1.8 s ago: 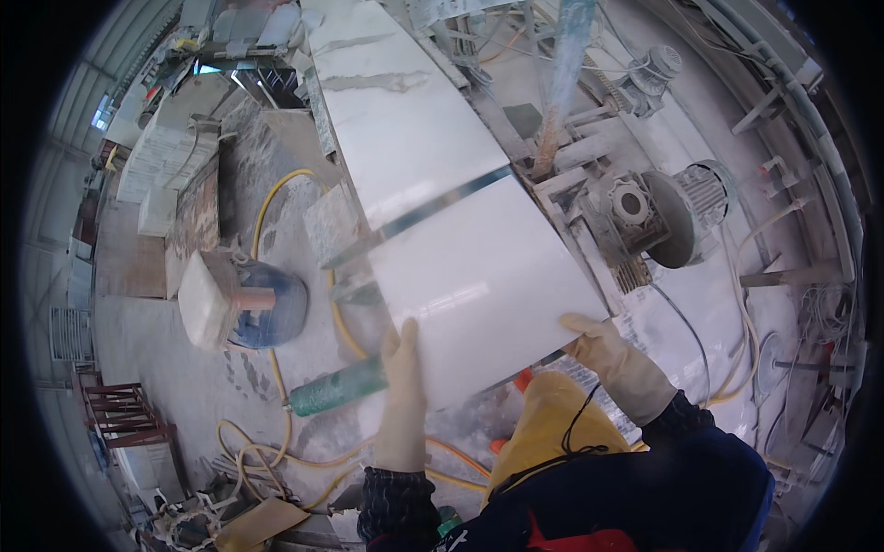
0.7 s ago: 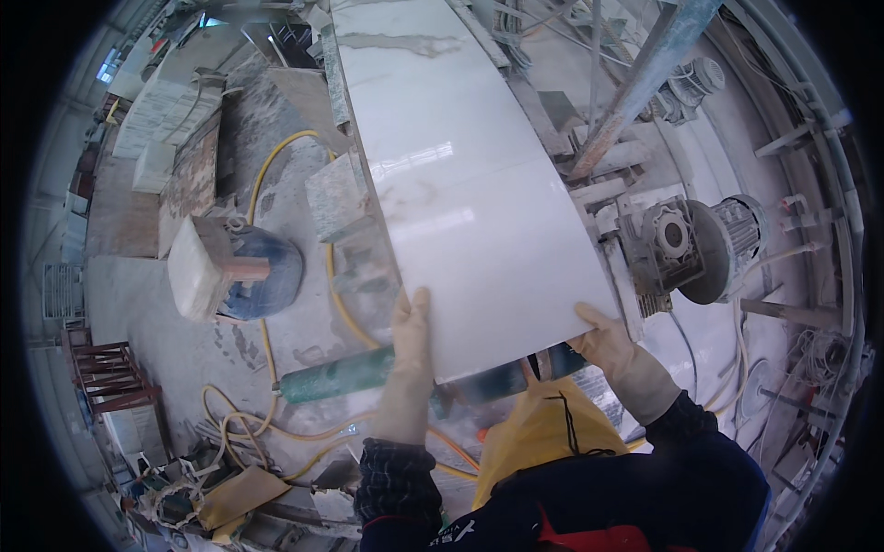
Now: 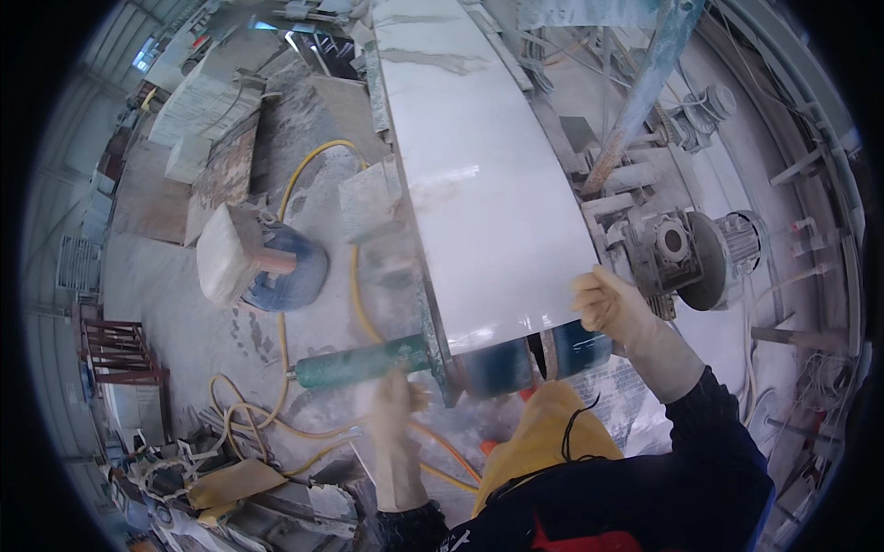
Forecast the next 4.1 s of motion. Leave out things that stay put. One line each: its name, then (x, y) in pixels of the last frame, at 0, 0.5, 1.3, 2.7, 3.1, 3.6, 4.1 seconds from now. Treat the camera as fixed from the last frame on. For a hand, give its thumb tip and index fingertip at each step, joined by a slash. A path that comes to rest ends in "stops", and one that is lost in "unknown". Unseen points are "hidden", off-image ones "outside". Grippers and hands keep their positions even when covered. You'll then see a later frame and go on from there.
white square marble tile: (508, 257) (500, 290) (500, 290) hidden hidden hidden hidden
left hand: (401, 372)/(408, 367) (373, 513)/(363, 502) outside outside outside outside outside
right hand: (594, 264)/(584, 286) (388, 465)/(378, 464) (383, 523)/(379, 517) (396, 479)/(400, 474) (399, 469)/(402, 466) (397, 463)/(400, 460) (400, 464)/(402, 458)

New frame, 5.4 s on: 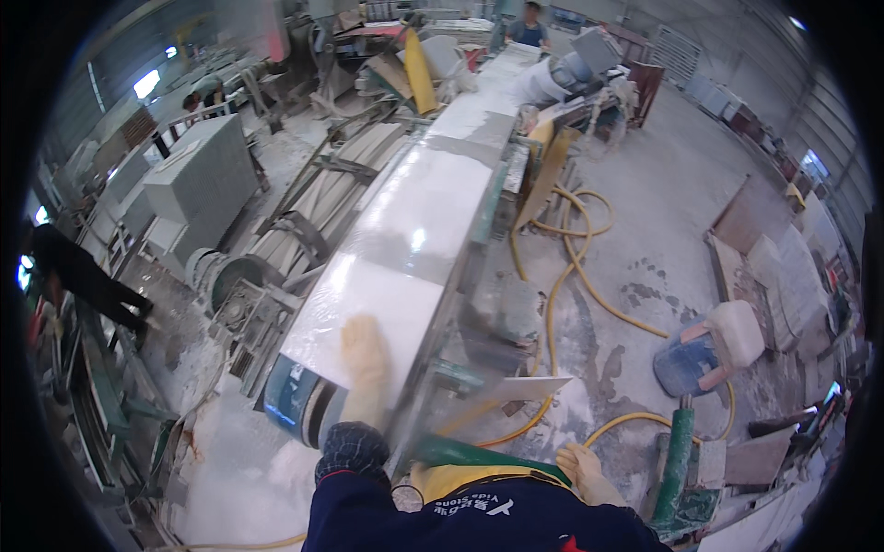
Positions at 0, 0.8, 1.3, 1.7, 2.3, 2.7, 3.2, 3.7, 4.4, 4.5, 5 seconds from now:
white square marble tile: (362, 324) (357, 329) (357, 333) (355, 337) (354, 341) (352, 344) (350, 349) (347, 353) (349, 359) stops
left hand: (379, 335)/(367, 316) (376, 343)/(368, 323) (374, 347)/(365, 327) (371, 349)/(364, 331) (367, 354)/(362, 339) (368, 358)/(362, 341) (366, 362)/(359, 344) (366, 367)/(356, 345) (368, 397)/(362, 372) (368, 399)/(362, 374) (368, 405)/(364, 383)
right hand: (574, 447)/(568, 445) (574, 447)/(567, 443) (575, 446)/(569, 443) (572, 445)/(566, 443) (573, 446)/(567, 444) (572, 445)/(567, 444) (572, 445)/(567, 443) (572, 444)/(568, 443) (571, 438)/(564, 436) (561, 422)/(554, 420) (430, 327)/(436, 304)

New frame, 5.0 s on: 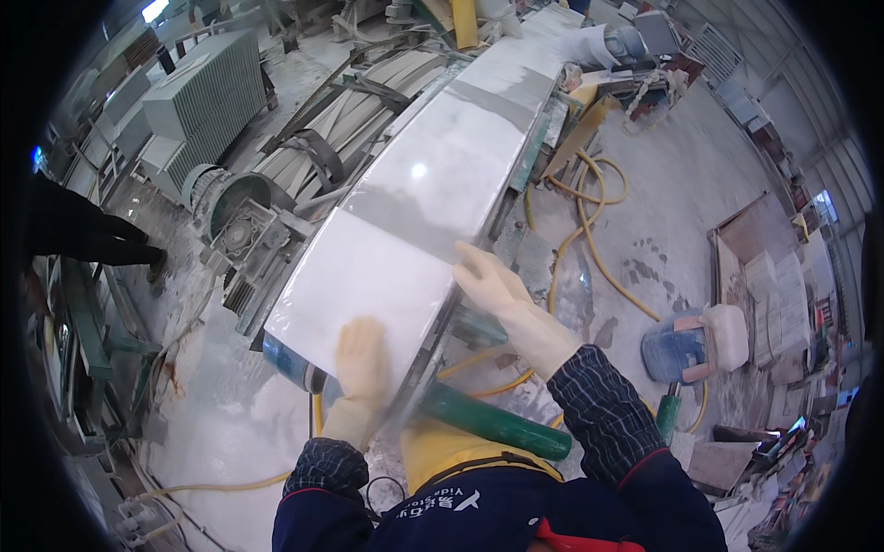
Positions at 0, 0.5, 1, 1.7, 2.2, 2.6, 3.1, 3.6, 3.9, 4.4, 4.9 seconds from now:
white square marble tile: (362, 301) (359, 302) (333, 318) (637, 431) (624, 550) (628, 549) (632, 547) outside outside outside outside
left hand: (381, 351)/(379, 326) (381, 355)/(376, 330) (326, 364)/(310, 362) (588, 382)/(581, 374) (650, 511)/(640, 512) (650, 517)/(659, 506) (609, 522)/(634, 524) (619, 520)/(641, 524) (621, 520)/(642, 524) (630, 525)/(650, 520) (658, 420)/(661, 400)
right hand: (460, 272)/(467, 248) (427, 272)/(436, 254) (384, 321)/(388, 305) (629, 505)/(622, 496) outside outside outside outside outside outside (608, 470)/(592, 470)

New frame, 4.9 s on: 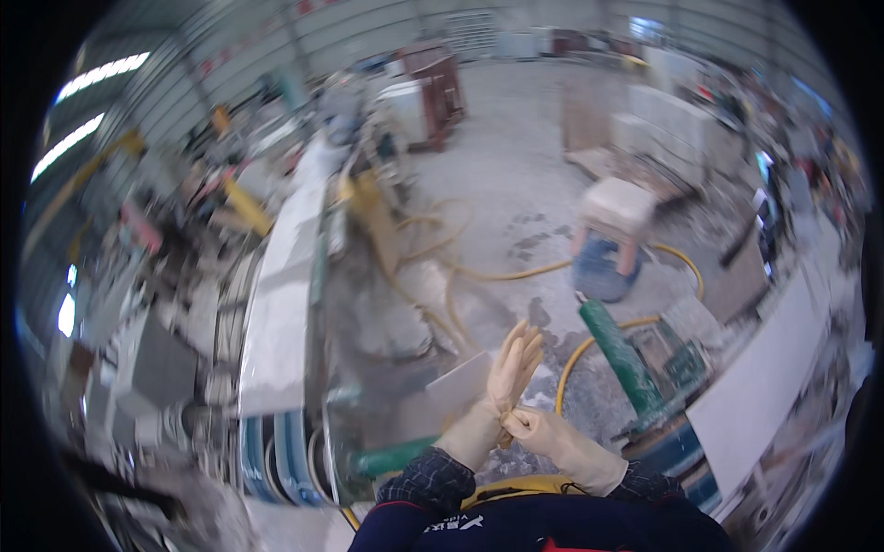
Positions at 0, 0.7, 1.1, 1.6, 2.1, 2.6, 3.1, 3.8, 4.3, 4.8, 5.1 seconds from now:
left hand: (519, 346)/(522, 327) (310, 382)/(302, 374) (319, 375)/(309, 363) (318, 347)/(302, 339) (315, 392)/(306, 378) (290, 429)/(279, 420) (306, 428)/(296, 412) (307, 434)/(296, 418) (307, 438)/(295, 422) stops
right hand: (504, 422)/(502, 432) (398, 435)/(412, 444) (502, 400)/(503, 413) (479, 405)/(483, 418) (467, 408)/(472, 421) (484, 416)/(488, 427) (496, 418)/(501, 429) stops

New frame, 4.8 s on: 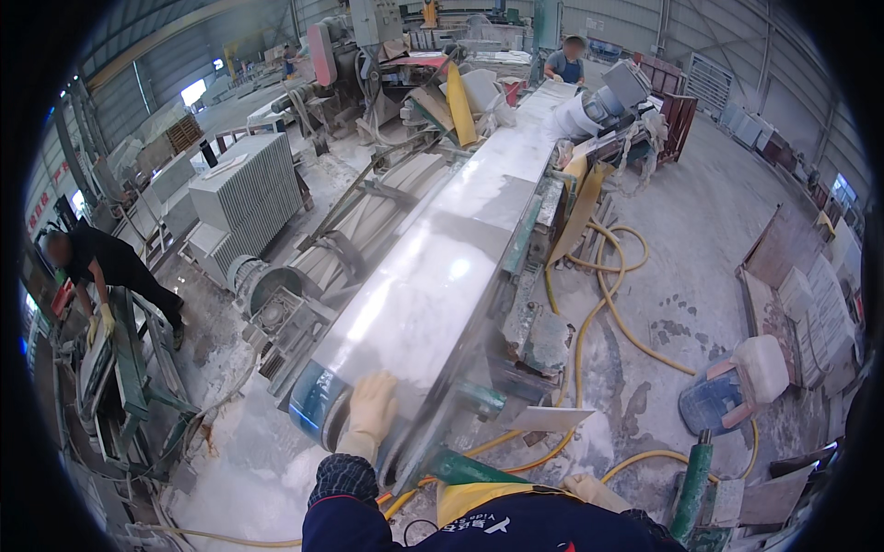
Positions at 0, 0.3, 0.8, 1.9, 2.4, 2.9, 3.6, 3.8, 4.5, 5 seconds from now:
white marble tile with gray patches: (405, 317) (405, 317) (405, 317) (405, 317) (405, 317) (405, 317) (405, 317) (405, 317) (401, 351) (390, 358)
left hand: (394, 403)/(394, 381) (392, 406)/(392, 384) (390, 409)/(389, 387) (384, 417)/(383, 396) (382, 422)/(381, 401) (380, 427)/(380, 404) (376, 433)/(376, 409) (373, 432)/(374, 410) (334, 357)/(325, 338) (296, 425)/(286, 415)

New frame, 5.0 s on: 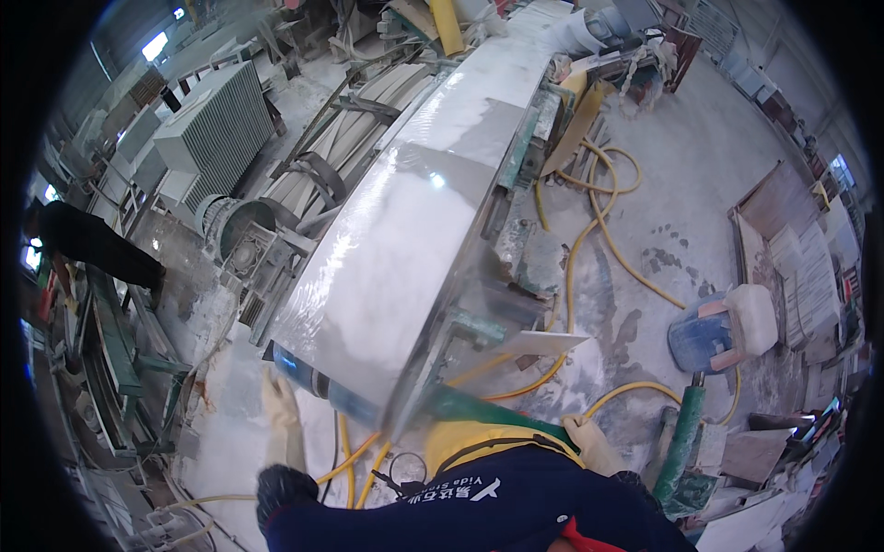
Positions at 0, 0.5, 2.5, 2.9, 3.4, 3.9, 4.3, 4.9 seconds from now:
white marble tile with gray patches: (376, 286) (371, 279) outside outside (662, 551) outside stops
left hand: (283, 372)/(273, 362) (293, 351)/(308, 348) (670, 520)/(667, 515) (674, 512)/(672, 505) (680, 508)/(677, 501) (658, 476)/(655, 470) (607, 365)/(606, 364) (413, 270)/(405, 245)
right hand: (564, 420)/(560, 421) (573, 416)/(565, 416) outside outside outside/(621, 551) outside (639, 466)/(625, 457) (585, 408)/(567, 402)

